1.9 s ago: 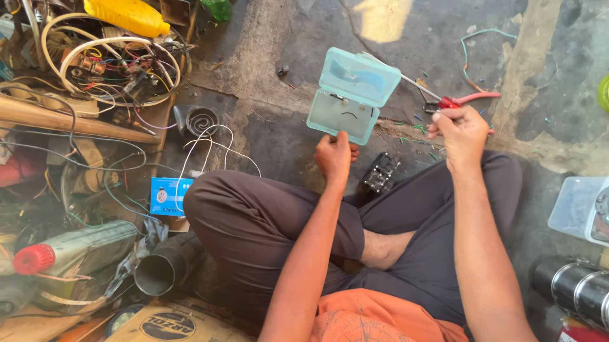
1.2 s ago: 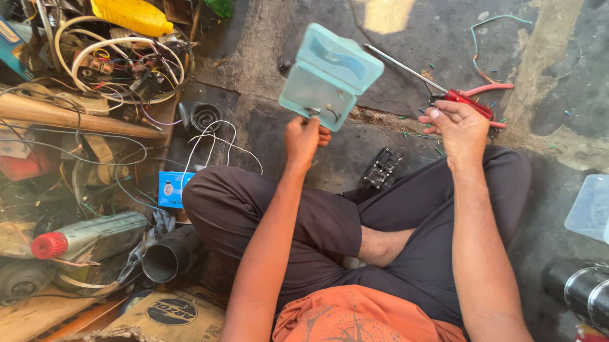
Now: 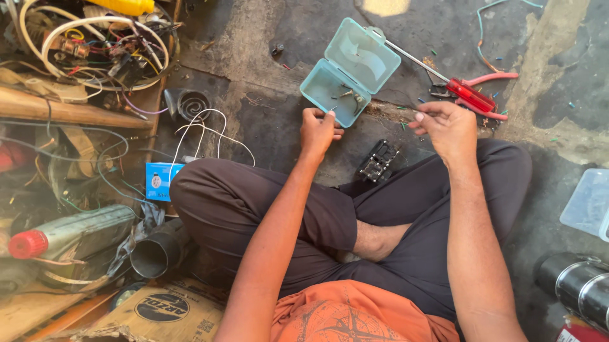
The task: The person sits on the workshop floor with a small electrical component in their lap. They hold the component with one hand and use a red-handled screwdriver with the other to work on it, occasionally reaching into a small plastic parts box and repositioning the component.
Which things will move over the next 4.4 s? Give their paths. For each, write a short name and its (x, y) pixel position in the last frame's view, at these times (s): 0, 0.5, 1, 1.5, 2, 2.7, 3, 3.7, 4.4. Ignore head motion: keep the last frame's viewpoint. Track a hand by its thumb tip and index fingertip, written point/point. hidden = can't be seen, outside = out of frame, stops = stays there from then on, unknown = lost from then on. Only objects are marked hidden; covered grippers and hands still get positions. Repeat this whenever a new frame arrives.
small screw: (413, 110) (405, 144) (397, 161) (397, 161) (397, 152) (396, 138) hidden hidden hidden
left hand: (332, 110)/(324, 111) (336, 94)/(333, 90) (333, 96)/(335, 98) (342, 105)/(338, 101) (358, 88)/(359, 76) (393, 129)/(394, 131) (385, 145)/(382, 129) (382, 156)/(387, 135) (378, 155)/(378, 133)
right hand: (418, 114)/(419, 108) (413, 141)/(410, 133) (402, 163)/(402, 156) (398, 161)/(403, 159) (421, 128)/(425, 129) (400, 141)/(401, 132) (411, 140)/(415, 133) (396, 148)/(397, 143) (391, 143)/(394, 142)

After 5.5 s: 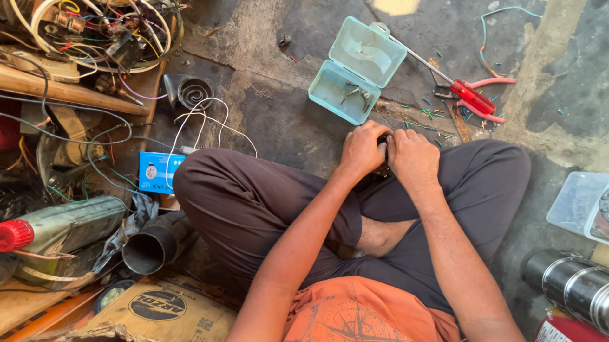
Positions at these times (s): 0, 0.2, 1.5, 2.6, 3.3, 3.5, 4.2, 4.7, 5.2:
red-handled screwdriver: (456, 86) (456, 86) (530, 146) (486, 164) (489, 166) (482, 167) (467, 163) (461, 154) (483, 165)
left hand: (386, 144)/(390, 134) (385, 141)/(392, 131) (390, 136)/(392, 127) (391, 134)/(392, 127) (392, 133)/(392, 127) (392, 133)/(392, 126) (387, 139)/(388, 126) stops
right hand: (390, 139)/(399, 142) (389, 134)/(397, 139) (587, 134)/outside (526, 150)/(555, 121) (529, 149)/(561, 119) (523, 146)/(554, 115) (466, 118)/(487, 94) (464, 114)/(488, 85) (515, 134)/(546, 98)

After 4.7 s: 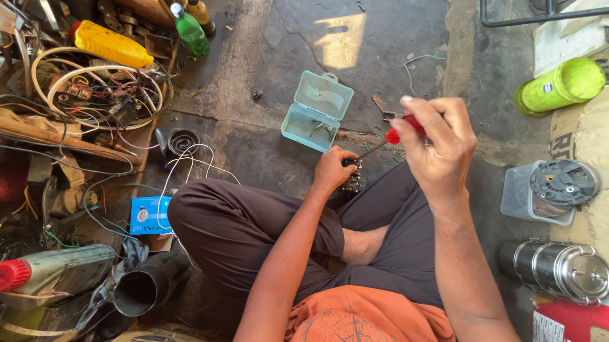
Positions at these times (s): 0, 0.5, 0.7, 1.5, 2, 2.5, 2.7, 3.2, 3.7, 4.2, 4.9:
red-handled screwdriver: (394, 137) (406, 137) (407, 137) (401, 132) (407, 131) (409, 134) (408, 131) (417, 141) (416, 150) (421, 146) (421, 140)
right hand: (397, 119)/(406, 96) (433, 125)/(441, 95) (415, 117)/(432, 95) (411, 113)/(423, 92) (416, 117)/(429, 91) (416, 116)/(437, 90) (421, 115)/(436, 90) (427, 136)/(451, 127) (455, 152)/(415, 146) (452, 146)/(419, 132) (443, 144)/(414, 127)

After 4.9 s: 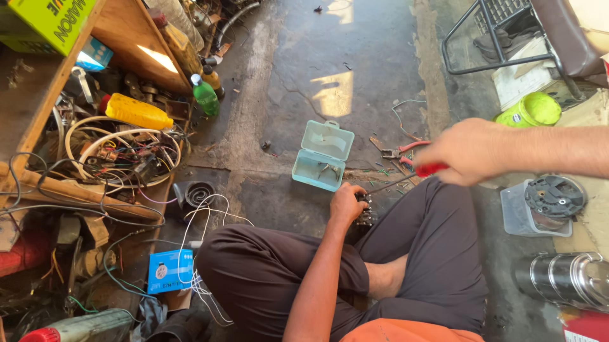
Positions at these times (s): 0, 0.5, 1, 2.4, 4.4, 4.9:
red-handled screwdriver: (422, 170) (418, 168) (399, 167) hidden (478, 277) (445, 145)
black electrical component: (364, 209) (365, 210) (370, 210) hidden (389, 182) (389, 182)
left hand: (366, 205)/(364, 193) (365, 207)/(363, 194) (363, 202)/(360, 198) (345, 205)/(349, 196) unknown
right hand: (443, 171)/(414, 159) (422, 168)/(424, 161) (403, 169)/(400, 157) (354, 164)/(355, 162) outside/(603, 193) (507, 113)/(483, 144)

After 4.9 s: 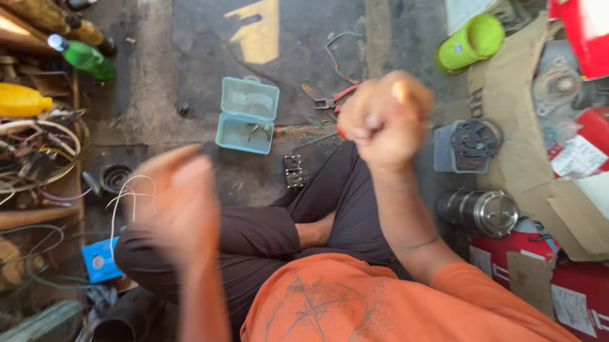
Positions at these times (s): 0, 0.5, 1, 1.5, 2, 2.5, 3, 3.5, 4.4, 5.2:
red-handled screwdriver: (343, 131) (312, 145) (313, 146) (314, 147) (314, 148) (309, 143) hidden hidden (314, 138) (312, 134)
black electrical component: (293, 171) (297, 174) (298, 173) hidden hidden hidden hidden hidden hidden (303, 163)
left hand: (203, 166)/(185, 148) (293, 167)/(295, 155) (294, 161)/(294, 155) (300, 163)/(297, 157) (301, 164)/(300, 159) (301, 161)/(299, 156) stops
right hand: (400, 99)/(385, 124) (329, 112)/(330, 135) (324, 115)/(323, 135) (330, 146)/(318, 156) (332, 145)/(313, 136) (314, 137)/(306, 128) (296, 149)/(285, 151) (340, 143)/(334, 153) (334, 138)/(320, 125) (318, 118)/(325, 137)

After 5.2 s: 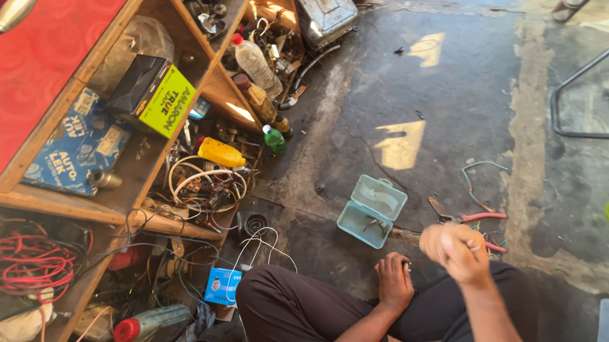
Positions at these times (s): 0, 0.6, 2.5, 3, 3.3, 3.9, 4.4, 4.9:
red-handled screwdriver: (433, 249) (432, 245) hidden hidden outside (472, 285) (464, 280) (436, 278)
right hand: (444, 237)/(447, 257) (446, 233)/(441, 225) unknown

